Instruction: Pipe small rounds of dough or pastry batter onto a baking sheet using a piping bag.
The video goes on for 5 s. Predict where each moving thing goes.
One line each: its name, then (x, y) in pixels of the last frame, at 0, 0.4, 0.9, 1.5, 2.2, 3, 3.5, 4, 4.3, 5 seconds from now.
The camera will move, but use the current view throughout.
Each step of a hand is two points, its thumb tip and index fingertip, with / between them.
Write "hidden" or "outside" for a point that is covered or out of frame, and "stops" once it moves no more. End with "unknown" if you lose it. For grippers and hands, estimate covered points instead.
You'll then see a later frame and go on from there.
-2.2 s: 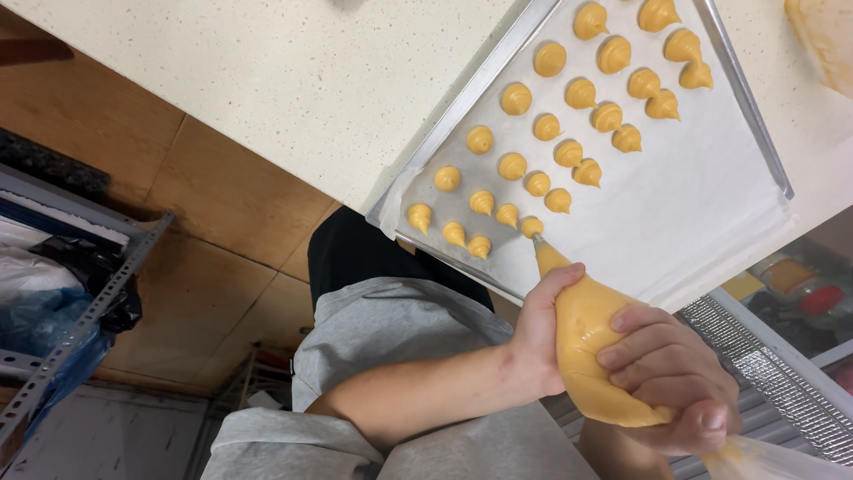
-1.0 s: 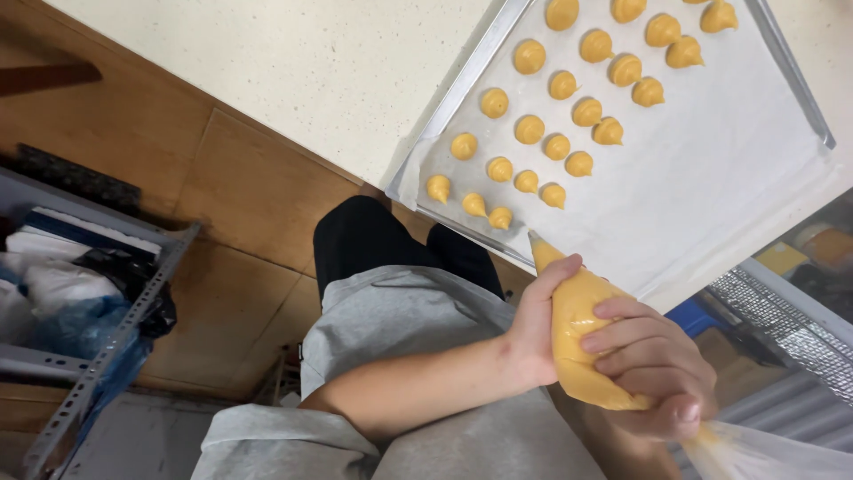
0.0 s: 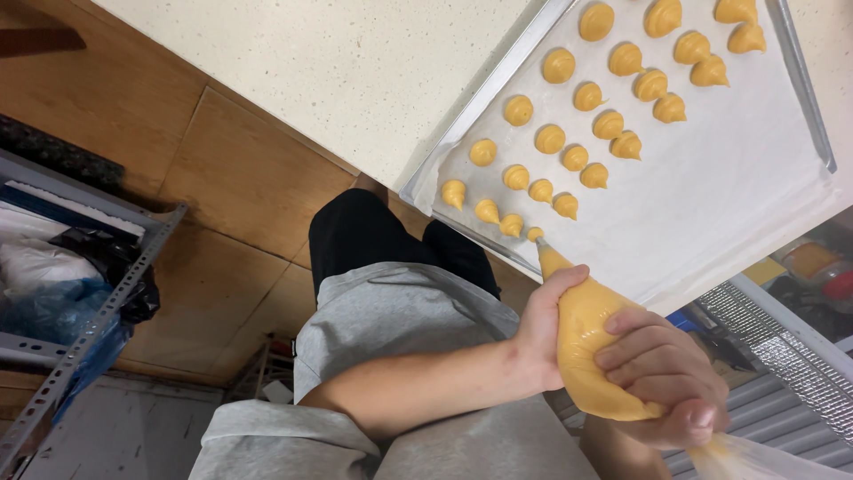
clear piping bag of yellow batter: (616, 357) (616, 359) (615, 359) (634, 379) outside hidden hidden hidden hidden hidden
left hand: (578, 268)/(626, 298) (577, 269)/(627, 299) (577, 269)/(625, 297) (588, 276)/(638, 305) outside unknown
right hand: (713, 414)/(633, 390) (709, 410)/(634, 390) (713, 414)/(636, 391) (767, 459)/(666, 426) outside unknown

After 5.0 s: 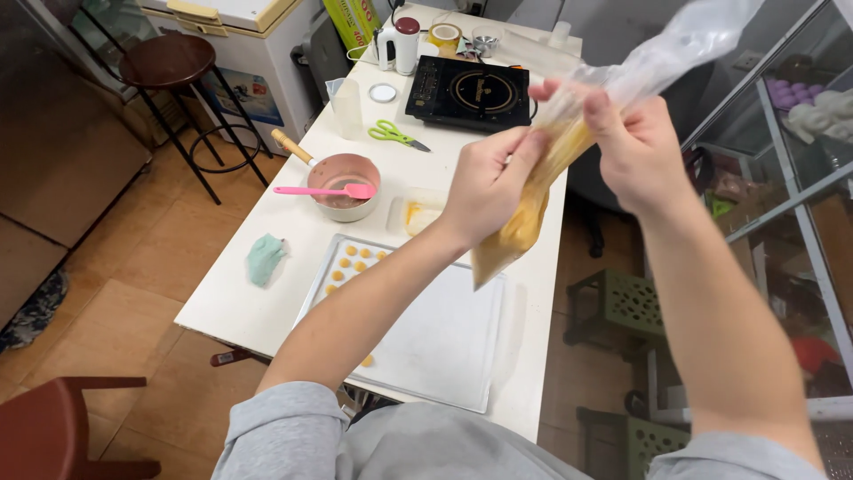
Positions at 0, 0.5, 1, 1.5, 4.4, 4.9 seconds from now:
clear piping bag of yellow batter: (544, 173) (540, 171) (529, 152) (529, 186) (524, 160) (532, 171)
left hand: (539, 137)/(549, 151) (538, 137)/(532, 126) (509, 101)/(519, 106) (532, 154)/(536, 142) unknown
right hand: (593, 97)/(550, 94) (574, 98)/(537, 118) (590, 121)/(563, 103) (573, 145)/(544, 144) (530, 190)/(529, 184) (517, 196)/(507, 170)

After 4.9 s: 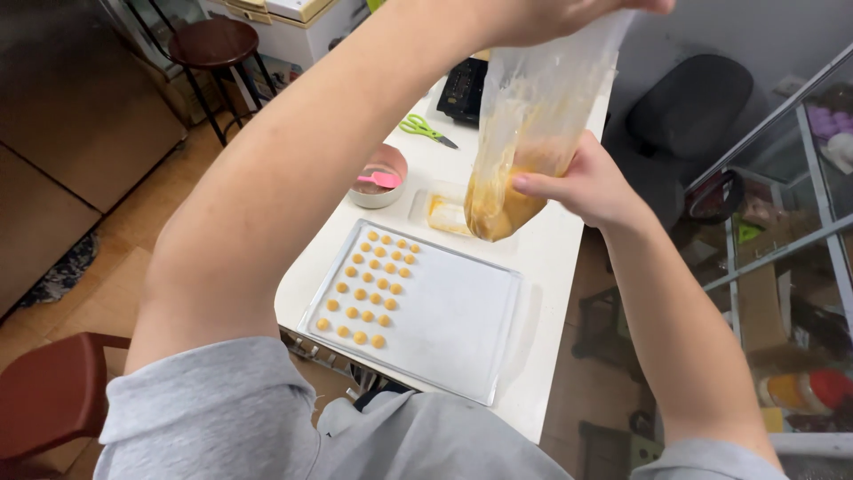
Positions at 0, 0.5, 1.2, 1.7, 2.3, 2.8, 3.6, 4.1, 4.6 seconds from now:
clear piping bag of yellow batter: (526, 147) (524, 184) (547, 266) (560, 290) (574, 287) (588, 285) (588, 275) (574, 275) (569, 274)
right hand: (511, 171)/(503, 147) (514, 162)/(503, 158) (575, 224)/(546, 262) (616, 250)/(581, 282) (630, 258)/(582, 277) (610, 251)/(574, 280) (580, 245)/(574, 272) (568, 251)/(567, 278) (563, 248)/(561, 275)

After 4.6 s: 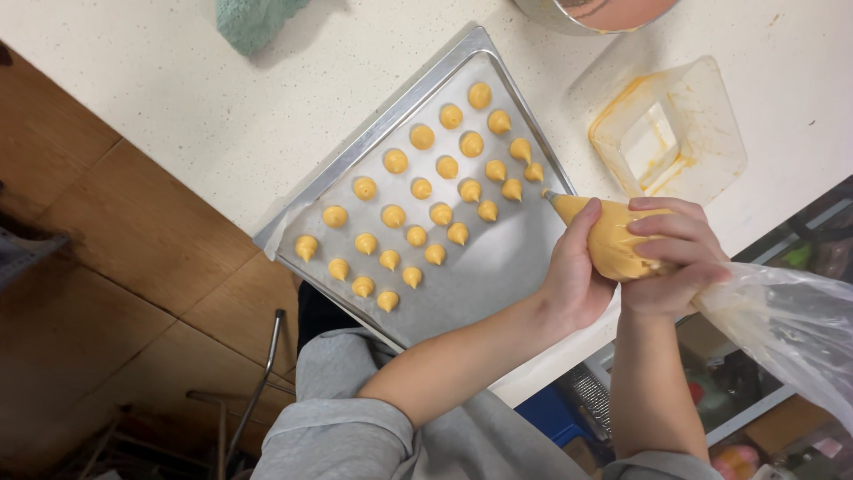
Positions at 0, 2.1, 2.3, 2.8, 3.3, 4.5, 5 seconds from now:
clear piping bag of yellow batter: (646, 248) (648, 253) (650, 253) (685, 306) (610, 281) stops
left hand: (586, 205)/(619, 204) (587, 210)/(620, 210) (589, 210)/(621, 209) (614, 244)/(653, 244) (556, 231)/(594, 237) stops
right hand: (724, 282)/(640, 253) (745, 282)/(658, 260) (749, 282)/(661, 260) (792, 361)/(719, 301) (688, 320)/(609, 290) stops

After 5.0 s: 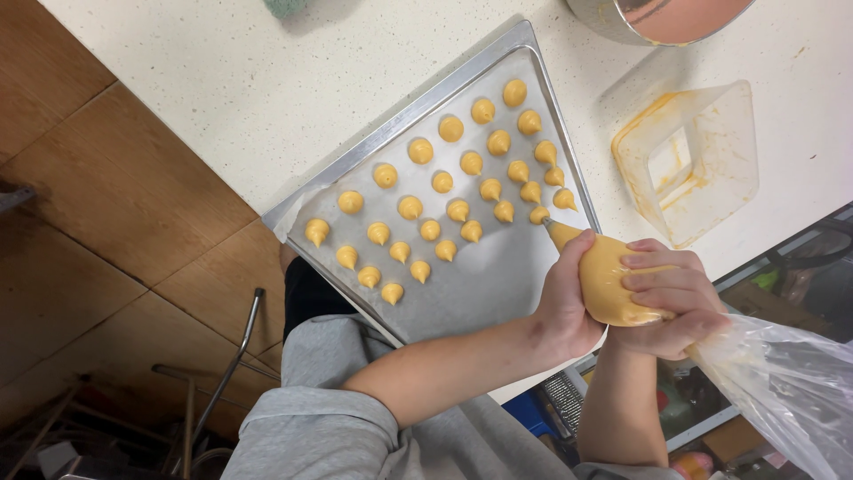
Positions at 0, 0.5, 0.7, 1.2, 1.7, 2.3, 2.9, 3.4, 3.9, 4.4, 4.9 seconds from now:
clear piping bag of yellow batter: (637, 289) (665, 334) (627, 317) (586, 300) (588, 301) (590, 301) (591, 305) (568, 351) (534, 334) stops
left hand: (584, 234)/(622, 243) (605, 260)/(655, 276) (574, 255)/(619, 267) (543, 247)/(586, 255) (546, 247)/(592, 257) (546, 248)/(591, 257) (547, 252)/(591, 262) (533, 290)/(572, 299) (507, 278)/(539, 286) stops
right hand: (728, 330)/(644, 300) (774, 403)/(681, 337) (730, 378)/(634, 330) (661, 342)/(588, 311) (664, 343)/(593, 314) (666, 341)/(598, 316) (671, 349)/(601, 321) (654, 413)/(579, 366) (583, 387)/(532, 348) (591, 383)/(539, 350) (598, 382)/(543, 350)

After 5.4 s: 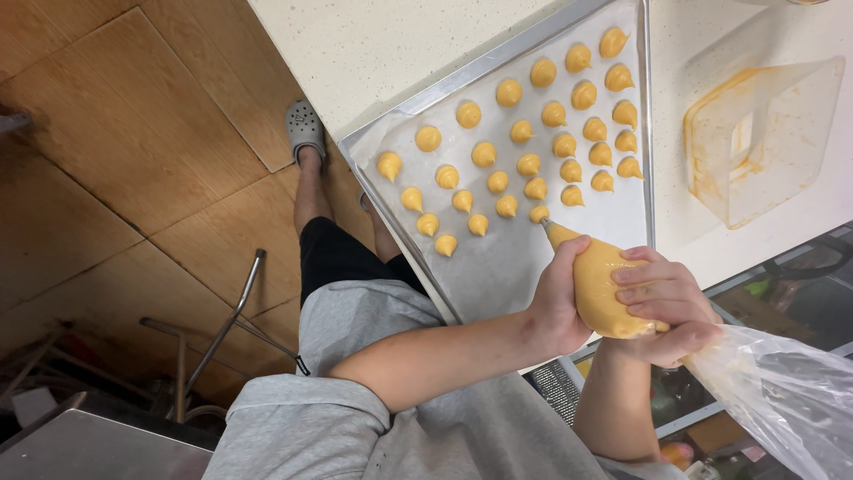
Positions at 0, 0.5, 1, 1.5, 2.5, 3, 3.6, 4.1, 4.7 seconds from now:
clear piping bag of yellow batter: (626, 296) (639, 341) (577, 306) (571, 303) (576, 306) (588, 308) (560, 333) (554, 326) (552, 326)
left hand: (580, 240)/(622, 250) (590, 268)/(633, 284) (540, 252)/(579, 265) (538, 248)/(571, 259) (540, 248)/(578, 261) (547, 250)/(581, 260) (527, 269)/(564, 283) stops
right hand: (720, 339)/(641, 310) (754, 407)/(658, 356) (649, 360)/(580, 323) (643, 352)/(577, 319) (659, 351)/(589, 320) (680, 355)/(604, 321) (637, 392)/(571, 351) (618, 372)/(564, 345) (618, 365)/(565, 343)

